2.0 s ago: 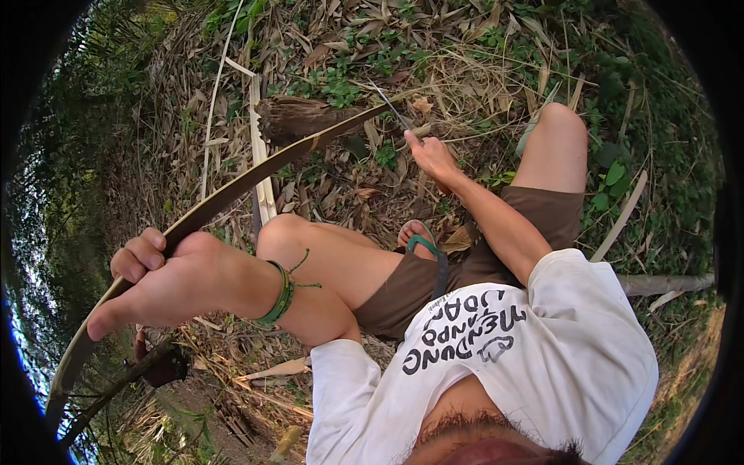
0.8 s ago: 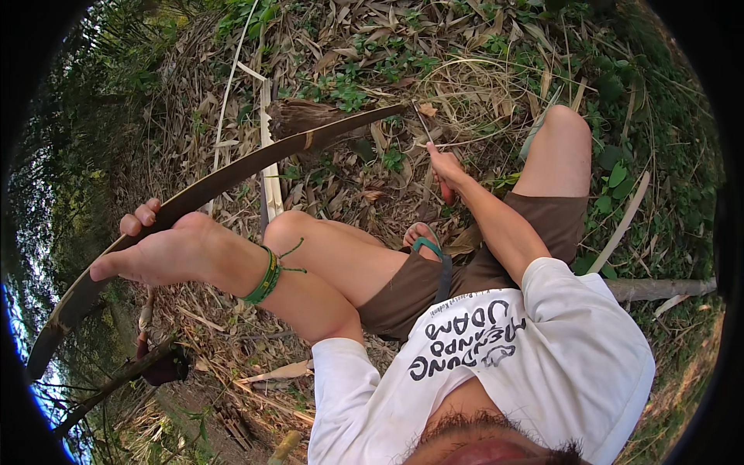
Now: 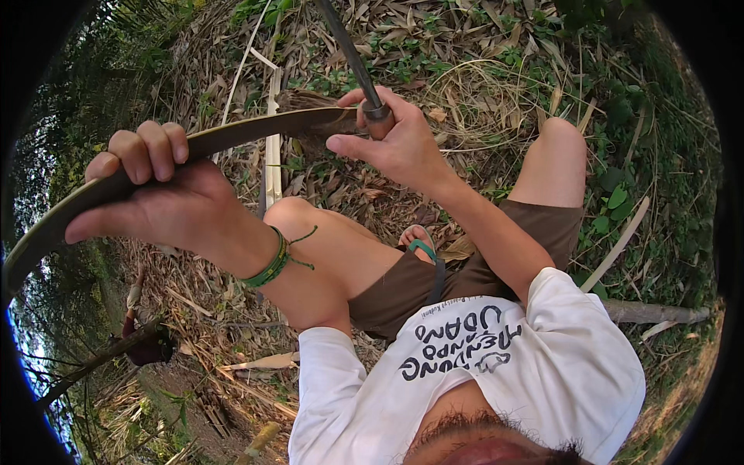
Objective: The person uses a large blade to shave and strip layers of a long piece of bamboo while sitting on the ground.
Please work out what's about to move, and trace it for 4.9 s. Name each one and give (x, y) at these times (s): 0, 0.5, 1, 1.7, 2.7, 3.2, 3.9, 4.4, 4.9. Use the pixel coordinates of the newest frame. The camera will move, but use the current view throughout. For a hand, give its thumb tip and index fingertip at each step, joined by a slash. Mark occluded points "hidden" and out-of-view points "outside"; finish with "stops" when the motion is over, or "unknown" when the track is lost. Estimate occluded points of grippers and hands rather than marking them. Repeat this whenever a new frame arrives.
long flat bamboo strip: (221, 138) (392, 27) outside (227, 186) (305, 205) (313, 186) (277, 211) (305, 232) (294, 222)
machete with reddish wooden handle: (360, 72) outside outside (438, 141) (411, 126) (332, 155) (362, 136) (293, 188) (375, 135)
left hand: (78, 267)/(108, 171) (194, 127)/(275, 88) (235, 127)/(262, 85) (120, 331)/(150, 249) (192, 446)/(201, 319) (195, 407)/(214, 275) outside/(153, 367) outside/(206, 408) outside/(185, 390)
right hand: (333, 140)/(355, 128) outside outside (419, 152)/(425, 164) (416, 166)/(425, 190) (386, 206)/(402, 209) (396, 188)/(408, 210) (377, 221)/(393, 229) (403, 176)/(417, 200)

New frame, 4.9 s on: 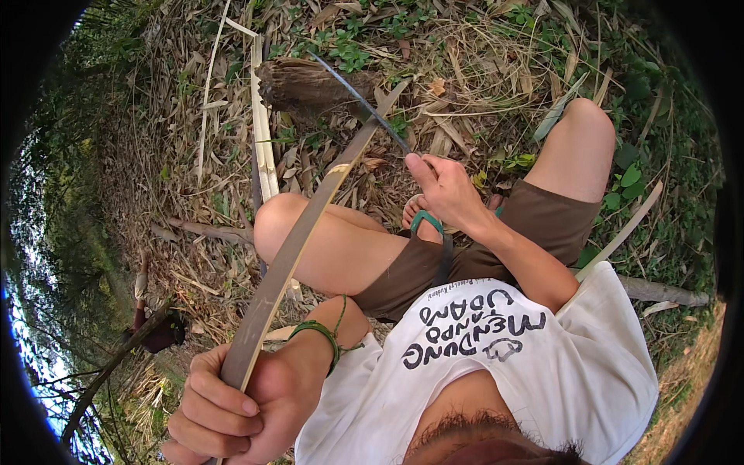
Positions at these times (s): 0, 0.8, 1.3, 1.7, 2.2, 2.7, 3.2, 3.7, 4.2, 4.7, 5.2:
long flat bamboo strip: (291, 250) (297, 258) (304, 243) (300, 233) (282, 233) (260, 254) (266, 247) (269, 236) (264, 239) (235, 229) (243, 257)
machete with reddish wooden handle: (374, 114) (281, 206) (391, 108) (424, 105) (436, 104) (264, 213) (319, 150) (393, 105) (428, 107) (434, 101) (336, 126)
left hand: outside/(223, 453) outside/(226, 446) outside/(228, 447) outside/(217, 450) outside/(194, 438) outside/(174, 437) outside/(163, 426) outside/(158, 412) outside/(154, 410) (138, 447)/(111, 383) outside/(154, 438)
right hand: (408, 161)/(425, 184) (379, 225)/(404, 222) (414, 145)/(424, 162) (435, 122)/(452, 149) (440, 113)/(457, 141) (349, 248)/(374, 234) (371, 202)/(388, 202) (411, 138)/(421, 159) (429, 118)/(441, 146) (435, 109)/(436, 137) (385, 180)/(406, 198)

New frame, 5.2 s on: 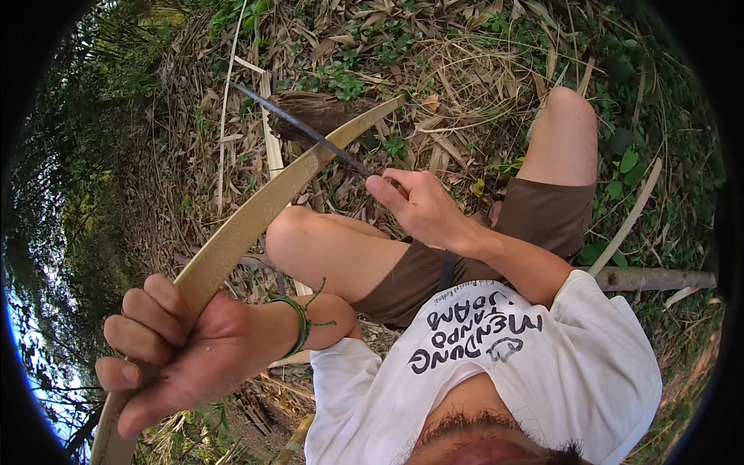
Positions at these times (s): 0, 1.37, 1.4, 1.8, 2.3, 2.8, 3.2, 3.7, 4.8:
long flat bamboo strip: (238, 232) (270, 223) (270, 224) (255, 238) (246, 235) (256, 231) (256, 228) (248, 222) (243, 203)
machete with reddish wooden handle: (325, 143) (358, 128) (349, 133) (372, 122) (396, 114) (415, 121) (419, 122) (403, 122) (423, 125)
left hand: (132, 446)/(142, 372) (163, 432)/(185, 366) (162, 429)/(184, 364) (156, 418)/(179, 357) (128, 414)/(156, 371) (112, 420)/(142, 380) (115, 421)/(146, 384) (119, 410)/(146, 376) (72, 379)/(108, 331)
right hand: (370, 185)/(396, 203) (388, 151)/(408, 170) (383, 159)/(404, 175) (396, 140)/(418, 160) (404, 129)/(425, 156) (420, 133)/(439, 159) (427, 139)/(444, 165) (417, 141)/(432, 162) (431, 139)/(441, 167)

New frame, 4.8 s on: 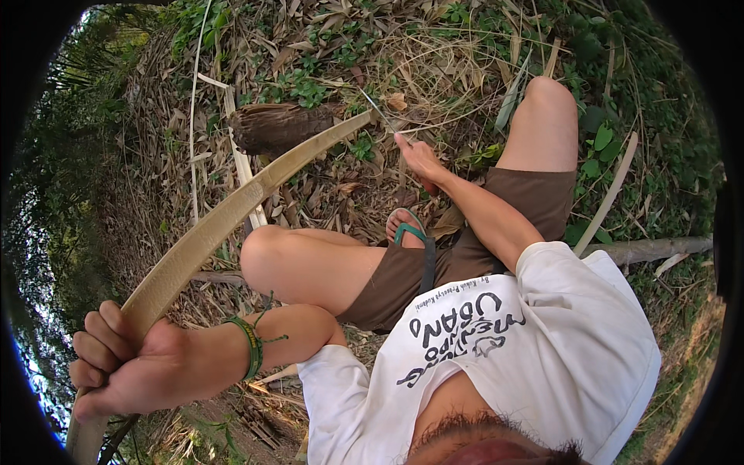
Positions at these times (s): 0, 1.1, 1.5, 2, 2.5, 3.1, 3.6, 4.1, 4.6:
long flat bamboo strip: (209, 232) (197, 233) (188, 224) (185, 239) (202, 276) (266, 284) (276, 282) (268, 283) (269, 284)
machete with reddish wooden handle: (388, 126) (400, 131) (404, 124) (398, 126) (317, 140) (288, 228) (315, 178) (301, 206) (311, 177)
left hand: (78, 423)/(101, 373) (70, 402)/(92, 357) (61, 370)/(82, 332) (89, 413)/(89, 337) outside/(114, 416) outside/(187, 463) outside outside/(191, 460) outside
right hand: (397, 138)/(411, 165) (399, 140)/(417, 163) (405, 132)/(417, 158) (402, 133)/(412, 158) (346, 168)/(368, 193) (358, 254)/(384, 251) (367, 221)/(387, 235) (356, 238)/(379, 240) (355, 222)/(379, 232)

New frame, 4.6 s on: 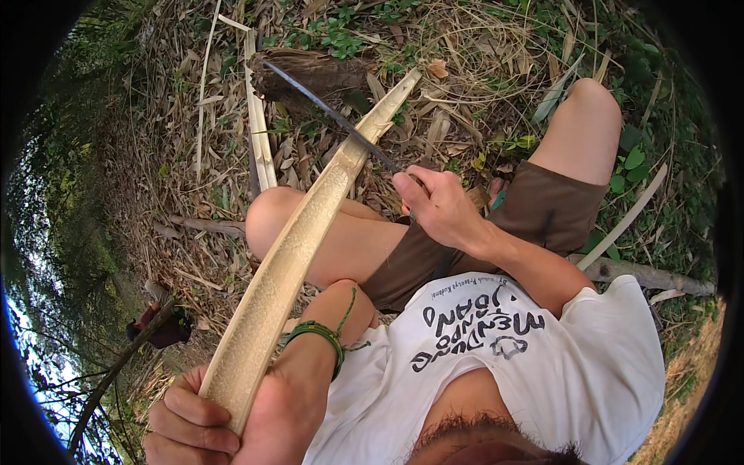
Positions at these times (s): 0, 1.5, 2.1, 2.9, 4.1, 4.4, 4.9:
long flat bamboo strip: (293, 250) (289, 224) (269, 234) (243, 227) (238, 229) (257, 241) (246, 231)
machete with reddish wooden handle: (349, 128) (425, 87) (425, 90) (383, 106) (380, 104) (400, 112) (412, 114)
left hand: outside outside/(176, 458) outside/(160, 422) outside/(103, 424) outside/(105, 409) outside/(122, 457) outside/(106, 440)
right hand: (393, 187)/(412, 202) (433, 107)/(450, 134) (435, 109)/(449, 132) (412, 126)/(433, 148) (404, 131)/(424, 152) (420, 138)/(436, 156) (429, 136)/(447, 161)

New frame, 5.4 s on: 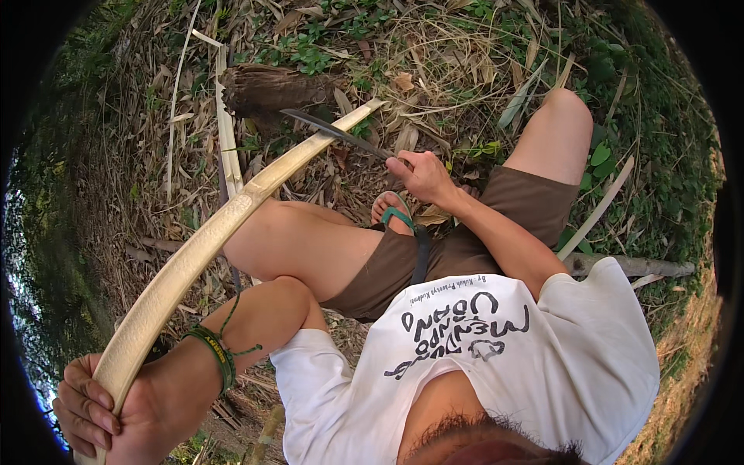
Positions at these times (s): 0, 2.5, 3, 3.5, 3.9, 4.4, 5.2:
long flat bamboo strip: (198, 250) hidden hidden (155, 274) (273, 285) (304, 288) (319, 276)
machete with reddish wooden handle: (352, 139) (390, 117) (393, 120) (369, 113) (319, 227) (329, 206) (341, 185)
right hand: (388, 161)/(409, 177) (402, 137)/(414, 162) (406, 134)/(416, 162) (396, 140)/(414, 168) (389, 231)/(407, 228) (391, 223)/(401, 225) (392, 204)/(409, 210)

